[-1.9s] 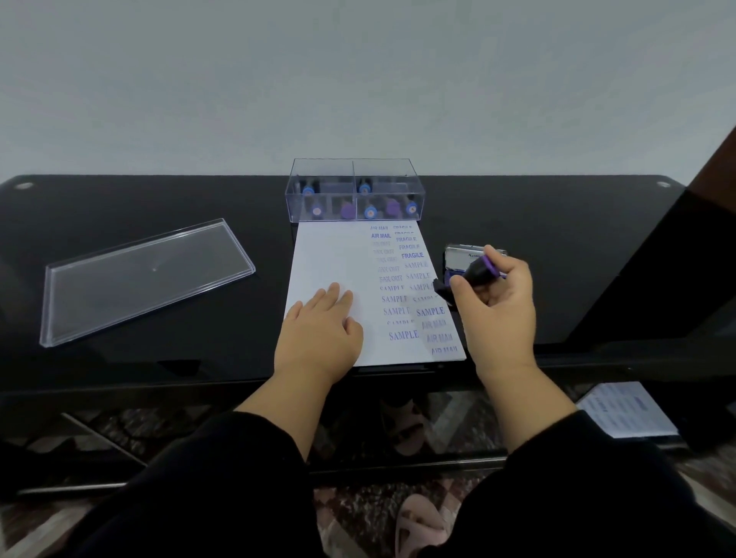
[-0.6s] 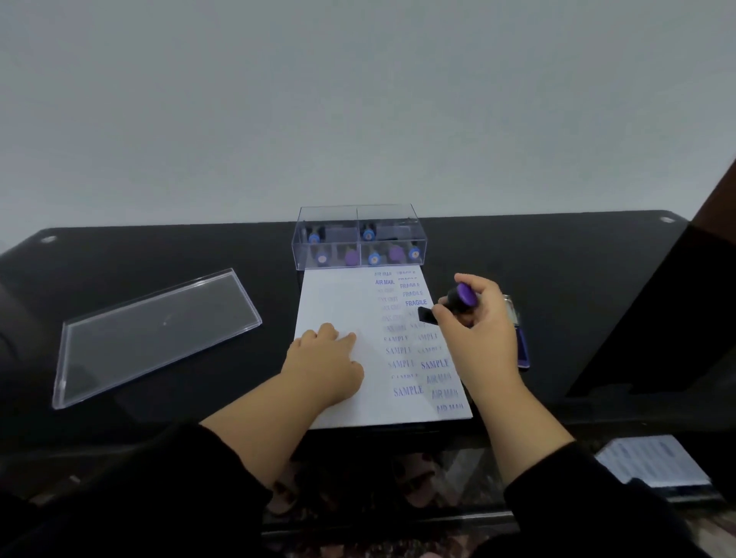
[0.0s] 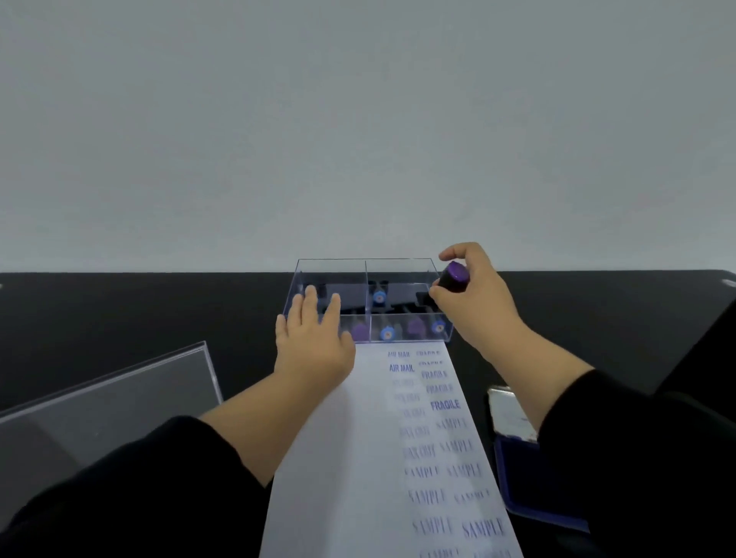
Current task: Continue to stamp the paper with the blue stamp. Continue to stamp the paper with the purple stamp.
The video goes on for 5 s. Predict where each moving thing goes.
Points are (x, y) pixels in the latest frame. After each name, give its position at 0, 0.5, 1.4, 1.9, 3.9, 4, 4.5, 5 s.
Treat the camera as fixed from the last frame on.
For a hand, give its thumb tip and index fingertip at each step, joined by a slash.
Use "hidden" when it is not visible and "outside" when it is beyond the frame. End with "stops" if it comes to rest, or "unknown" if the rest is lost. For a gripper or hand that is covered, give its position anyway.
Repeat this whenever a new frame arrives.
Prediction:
black stamp with purple cap: (450, 282) (411, 263) (401, 286) (400, 295) stops
black stamp with blue cap: (313, 292) hidden hidden hidden (340, 256) (352, 252) (427, 297) (559, 417)
left hand: (341, 324)/(332, 284) (339, 295)/(335, 271) (339, 298)/(339, 273) (341, 295)/(338, 274) (296, 308)/(294, 295) (303, 313)/(300, 292) (356, 376)/(343, 332) (368, 503)/(353, 444)
right hand: (433, 281)/(440, 253) (405, 264)/(399, 254) (396, 277)/(386, 280) (391, 275)/(387, 284) (334, 252)/(329, 252) (349, 249)/(342, 245) (416, 293)/(410, 269) (556, 401)/(557, 351)

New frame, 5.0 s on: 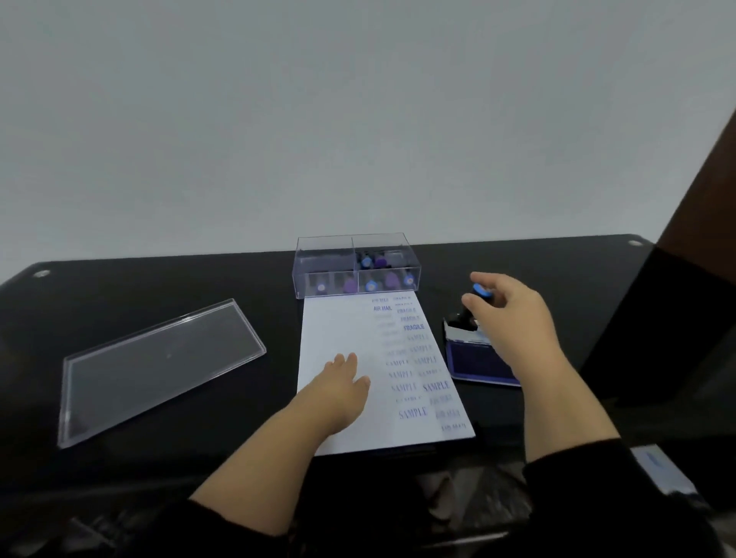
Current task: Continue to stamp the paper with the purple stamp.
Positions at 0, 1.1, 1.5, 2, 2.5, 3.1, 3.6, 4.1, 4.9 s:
black stamp with blue cap: (473, 305) (485, 345) (485, 345) (485, 345) (453, 367) (421, 416) (422, 414) (422, 413) (462, 370)
left hand: (364, 375)/(351, 350) (354, 376)/(344, 348) (355, 377)/(346, 348) (355, 378)/(346, 348) (355, 377)/(347, 348) (354, 380)/(346, 350) (354, 381)/(346, 351) (350, 382)/(345, 352) (347, 382)/(346, 355)
right hand: (469, 293)/(471, 268) (480, 344)/(479, 323) (480, 347)/(480, 322) (479, 348)/(482, 320) (443, 374)/(440, 342) (408, 421)/(402, 390) (409, 418)/(404, 387) (410, 417)/(407, 388) (449, 364)/(462, 341)

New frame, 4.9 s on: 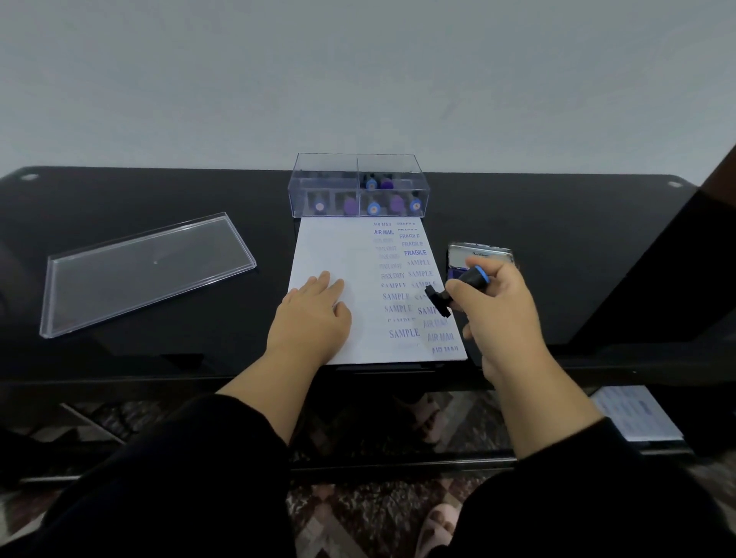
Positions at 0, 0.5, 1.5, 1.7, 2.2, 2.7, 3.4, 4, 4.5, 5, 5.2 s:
black stamp with blue cap: (461, 286) (464, 284) (459, 282) (472, 261) (490, 260) (487, 264) (440, 221) (365, 194) (362, 207) stops
left hand: (337, 296)/(339, 271) (337, 296)/(340, 270) (337, 297)/(339, 267) (337, 297)/(338, 268) (334, 264)/(333, 241) (334, 266)/(333, 241) (331, 260)/(317, 236) stops
right hand: (448, 280)/(464, 255) (455, 278)/(468, 259) (447, 272)/(461, 251) (459, 259)/(471, 237) (485, 257)/(487, 237) (482, 265)/(484, 250) (429, 219)/(437, 202) (360, 196)/(364, 182) (357, 211)/(358, 191) stops

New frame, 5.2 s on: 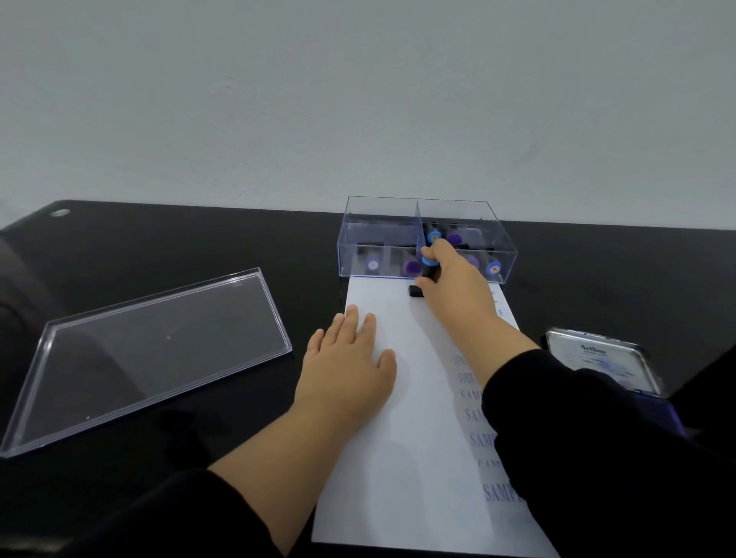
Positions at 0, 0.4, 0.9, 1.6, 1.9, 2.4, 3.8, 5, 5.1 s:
black stamp with blue cap: (428, 272) (451, 254) (478, 259) (493, 262) (498, 266) (564, 302) (620, 395) (625, 389) (606, 361)
right hand: (422, 274)/(425, 250) (438, 253)/(450, 234) (463, 249)/(487, 228) (477, 252)/(502, 229) (481, 256)/(506, 233) (543, 296)/(567, 269) (603, 398)/(610, 371) (613, 386)/(625, 371) (600, 363)/(606, 335)

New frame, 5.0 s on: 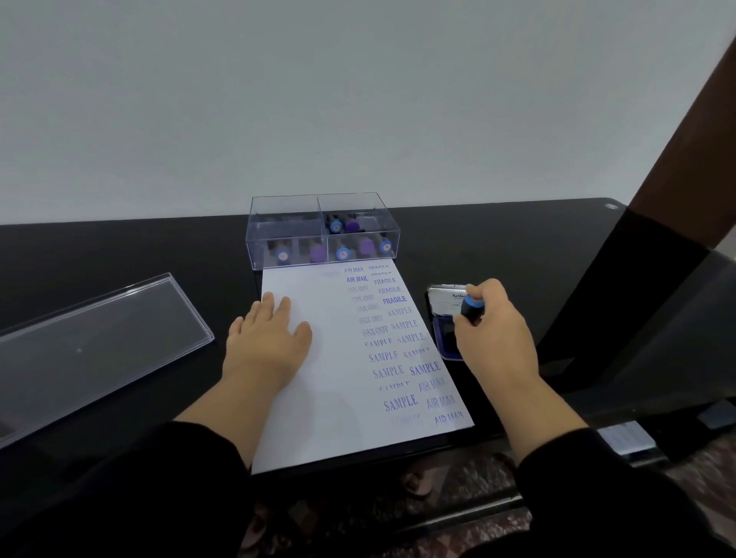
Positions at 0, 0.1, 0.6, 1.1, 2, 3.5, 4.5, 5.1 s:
black stamp with blue cap: (470, 313) (458, 296) (355, 238) (333, 258) (332, 263) (358, 245) (374, 259) (470, 302)
right hand: (465, 314)/(468, 300) (454, 299)/(455, 278) (348, 238)/(352, 221) (329, 259)/(327, 239) (327, 266)/(326, 246) (349, 241)/(360, 221) (364, 255)/(370, 232) (459, 307)/(462, 285)

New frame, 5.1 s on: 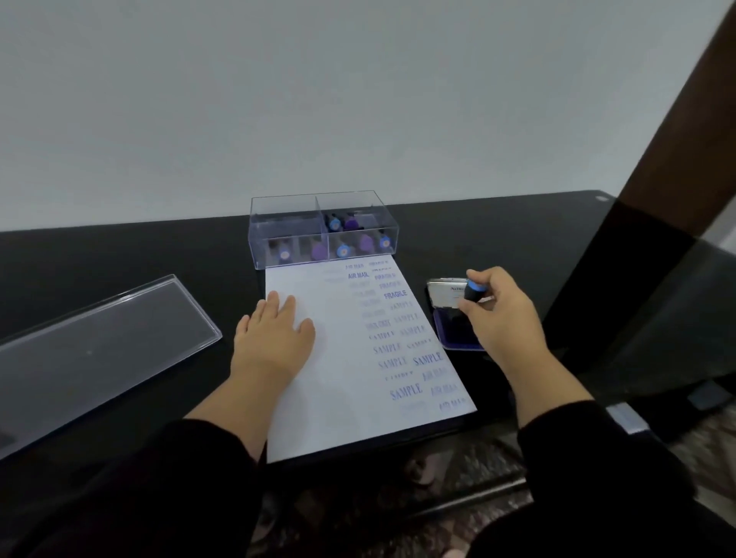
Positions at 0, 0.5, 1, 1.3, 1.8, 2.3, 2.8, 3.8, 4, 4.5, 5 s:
black stamp with blue cap: (471, 296) (472, 296) (481, 306) (482, 305) (481, 306) (481, 300) (378, 254) (338, 271) (338, 272) (338, 271) (363, 255)
right hand: (461, 300)/(463, 279) (465, 301)/(465, 278) (474, 309)/(476, 290) (474, 309)/(476, 291) (472, 310)/(475, 292) (476, 302)/(480, 284) (370, 254)/(371, 238) (331, 272)/(330, 254) (332, 274)/(329, 255) (332, 272)/(331, 255) (350, 252)/(360, 233)

